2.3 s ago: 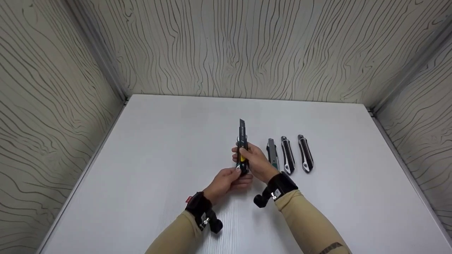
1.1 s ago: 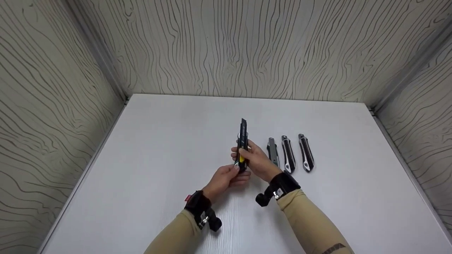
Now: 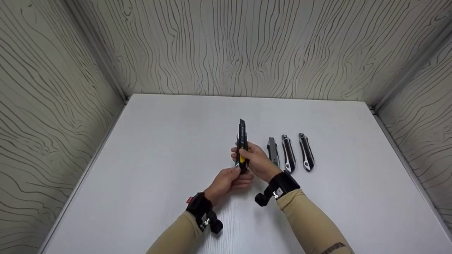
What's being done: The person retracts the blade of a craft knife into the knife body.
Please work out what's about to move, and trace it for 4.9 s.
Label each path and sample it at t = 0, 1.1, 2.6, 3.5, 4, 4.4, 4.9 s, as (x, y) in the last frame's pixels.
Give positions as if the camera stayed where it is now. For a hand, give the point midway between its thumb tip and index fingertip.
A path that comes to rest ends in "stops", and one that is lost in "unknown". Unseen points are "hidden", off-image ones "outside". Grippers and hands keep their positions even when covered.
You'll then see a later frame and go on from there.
black craft knife with yellow slider: (242, 147) (242, 148) (241, 148) (244, 144) (253, 146) (256, 152) (255, 155)
left hand: (250, 176) (251, 175) (250, 174) (251, 170) (259, 172) (259, 176) (257, 177)
right hand: (244, 152) (243, 154) (242, 156) (246, 154) (256, 154) (260, 159) (260, 162)

